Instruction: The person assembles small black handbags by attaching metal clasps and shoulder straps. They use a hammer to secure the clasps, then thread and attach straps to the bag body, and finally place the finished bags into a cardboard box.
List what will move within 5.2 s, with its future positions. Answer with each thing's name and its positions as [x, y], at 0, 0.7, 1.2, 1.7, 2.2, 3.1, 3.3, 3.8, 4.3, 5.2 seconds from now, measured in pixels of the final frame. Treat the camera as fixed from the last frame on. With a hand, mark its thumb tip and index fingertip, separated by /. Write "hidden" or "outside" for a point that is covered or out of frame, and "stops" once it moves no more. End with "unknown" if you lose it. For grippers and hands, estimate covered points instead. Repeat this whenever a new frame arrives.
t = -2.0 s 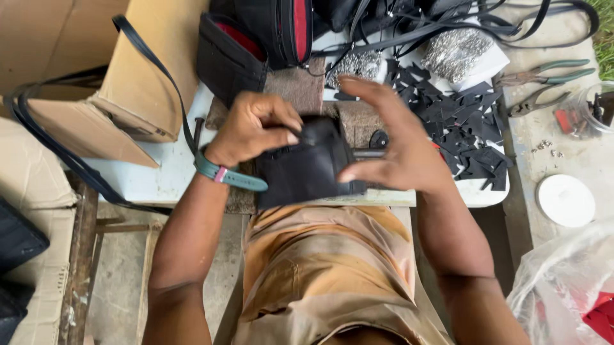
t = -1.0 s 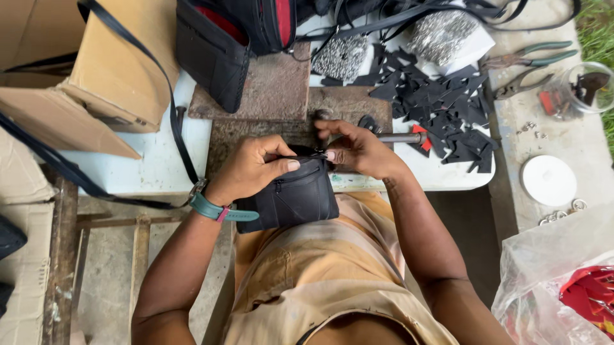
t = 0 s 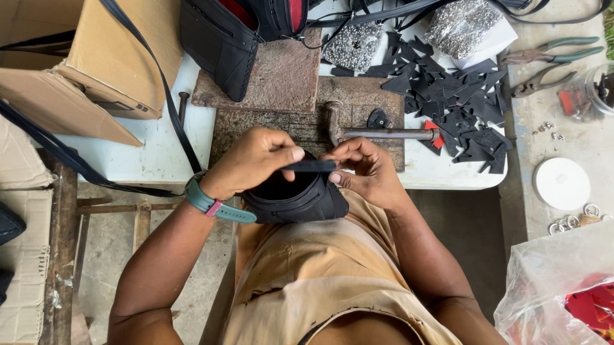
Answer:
black shoulder strap with metal slider: [169, 96] [170, 97] [170, 98] [169, 99] [170, 97] [172, 88] [172, 85] [186, 92] [178, 93] [190, 139]
left hand: [301, 154]/[300, 162] [310, 164]/[310, 155] [313, 168]/[314, 157] [313, 171]/[312, 161] [317, 173]/[317, 161] [338, 182]/[334, 160] [332, 179]/[328, 162] [323, 165]/[311, 152] [328, 154]/[324, 144] [300, 157]/[288, 146]
right hand: [333, 177]/[337, 154] [330, 180]/[332, 157] [327, 180]/[336, 159] [328, 176]/[330, 165] [321, 180]/[322, 169] [340, 170]/[352, 152] [344, 170]/[356, 148] [378, 214]/[376, 210] [349, 208]/[343, 198] [434, 111]/[430, 97]

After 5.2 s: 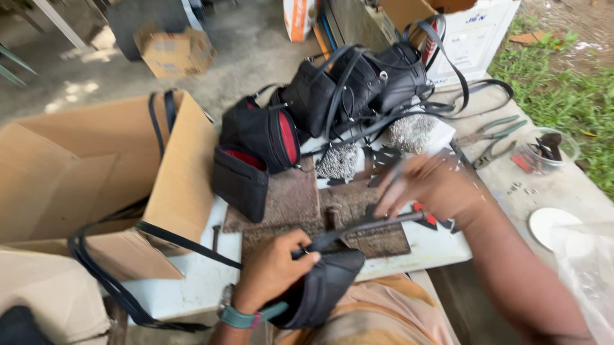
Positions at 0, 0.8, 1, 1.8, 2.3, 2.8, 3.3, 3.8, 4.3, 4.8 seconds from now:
small black handbag with red lining: [321, 286] [308, 277] [300, 277] [312, 267] [312, 265] [316, 265] [305, 263] [312, 262] stops
black shoulder strap with metal slider: [225, 260] [356, 201] [371, 187] [337, 182] [369, 182] [348, 181] [331, 179] [326, 176] [326, 175] [331, 174]
left hand: [315, 255]/[303, 248] [302, 249]/[289, 242] [292, 248]/[279, 242] [333, 226]/[320, 226] [329, 225]/[315, 225] [302, 256]/[307, 216] [287, 220]/[294, 205] [290, 192]/[301, 177] [296, 195]/[306, 183] [308, 194]/[311, 172]
right hand: [412, 195]/[405, 185] [497, 95]/[497, 89] [495, 90]/[490, 85] [366, 206]/[358, 203] [399, 178]/[394, 173] [375, 181]/[371, 176] [333, 196]/[329, 192] [334, 182]/[335, 179] [331, 184]/[334, 180] [341, 181]/[344, 177]

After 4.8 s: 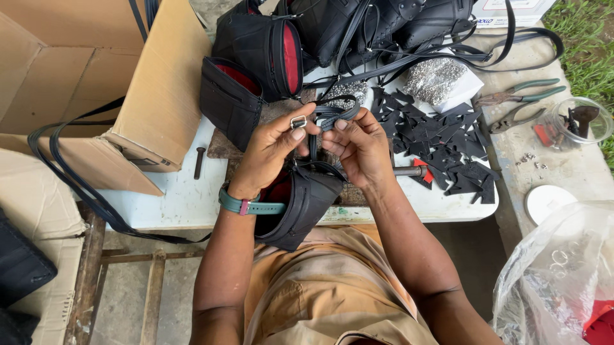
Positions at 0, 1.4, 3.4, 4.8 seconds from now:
small black handbag with red lining: [299, 204] [297, 207] [285, 202] [290, 192]
black shoulder strap with metal slider: [333, 111] [336, 126] [263, 84] [271, 73]
left hand: [303, 130]/[311, 106] [311, 134]/[311, 123] [56, 41]/[45, 24] [210, 47]/[206, 39]
right hand: [343, 121]/[346, 118] [333, 142]/[336, 112] [328, 124]/[330, 106] [332, 124]/[339, 108]

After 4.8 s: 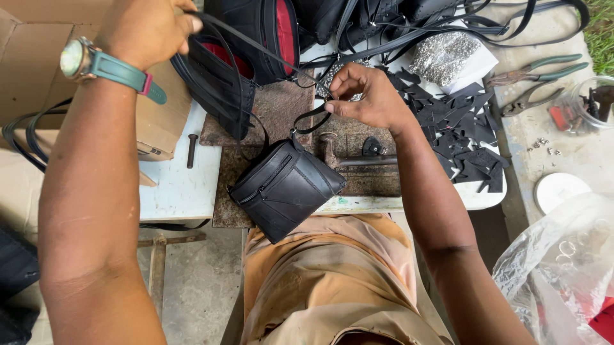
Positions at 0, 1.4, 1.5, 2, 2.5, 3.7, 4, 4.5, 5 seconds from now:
small black handbag with red lining: [286, 188] [286, 188] [286, 188] [286, 188] [286, 188] [287, 227] [292, 225] [312, 217] [316, 218]
black shoulder strap with metal slider: [264, 53] [327, 24] [369, 50] [384, 130] [427, 84] [429, 118] [422, 118] [388, 113] [378, 130]
left hand: [195, 23]/[190, 14] [270, 56]/[277, 48] [306, 66]/[311, 62] [323, 142]/[312, 148] [324, 149]/[319, 149] [335, 173]/[335, 176] [326, 163]/[337, 155] [339, 136]/[349, 134] [348, 142]/[359, 143]
right hand: [331, 108]/[339, 90] outside outside [373, 52]/[369, 46] [357, 125]/[353, 123] [378, 158]/[373, 150] [375, 154]/[371, 146] [390, 132]/[389, 122] [380, 135]/[373, 125]

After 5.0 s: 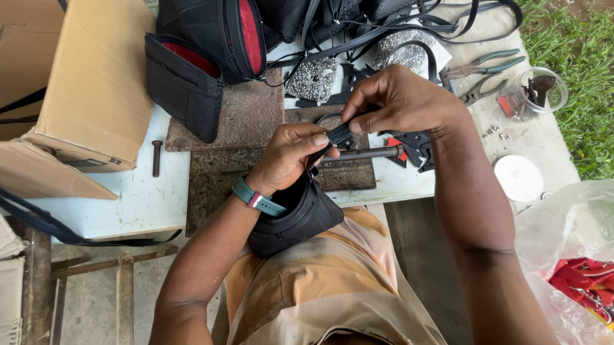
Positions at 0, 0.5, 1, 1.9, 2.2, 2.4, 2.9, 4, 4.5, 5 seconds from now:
small black handbag with red lining: [297, 216] [297, 219] [288, 214] [276, 210] stops
black shoulder strap with metal slider: [350, 125] [347, 136] [329, 121] [298, 110] [288, 121] [298, 113] [318, 79] [191, 61] [175, 70] [204, 135]
left hand: [322, 138]/[333, 139] [333, 145]/[344, 146] [313, 130]/[307, 132] [199, 127]/[200, 113] [212, 139]/[204, 102] [295, 127]/[296, 114] [246, 111]/[255, 104] unknown
right hand: [353, 129]/[345, 120] [349, 143]/[340, 134] [323, 144]/[314, 124] [321, 125]/[312, 108] [310, 122]/[298, 105] [320, 122]/[308, 105] [420, 59]/[416, 50] [309, 110]/[312, 102] [331, 114]/[326, 105] [306, 91]/[305, 53]

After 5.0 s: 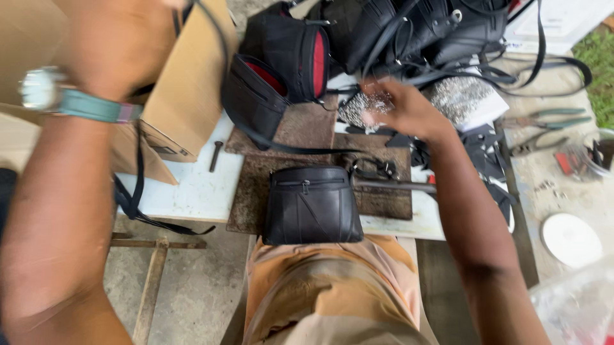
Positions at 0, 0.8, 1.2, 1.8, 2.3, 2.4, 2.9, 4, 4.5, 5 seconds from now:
small black handbag with red lining: [311, 206] [311, 206] [303, 237] [308, 253] [306, 255] [305, 258] [308, 256] stops
black shoulder strap with metal slider: [264, 142] [463, 145] [408, 95] [387, 111] [396, 111] [389, 118] [394, 117] [401, 114] [397, 116] [396, 116]
left hand: [169, 2]/[155, 5] [246, 150]/[240, 159] [249, 196]/[262, 196] [261, 206]/[265, 194] [278, 221]/[275, 214] [277, 222]/[272, 217] [266, 220]/[257, 216] [272, 227]/[262, 221] [286, 240]/[279, 222] [290, 236]/[286, 219]
right hand: [360, 118]/[364, 86] [487, 58]/[480, 52] [298, 236]/[281, 211] [300, 231]/[294, 212] [282, 224]/[287, 218] [282, 228]/[285, 218] [287, 238]/[282, 219] [282, 235]/[281, 225] [290, 234]/[290, 225] [299, 233]/[306, 221]

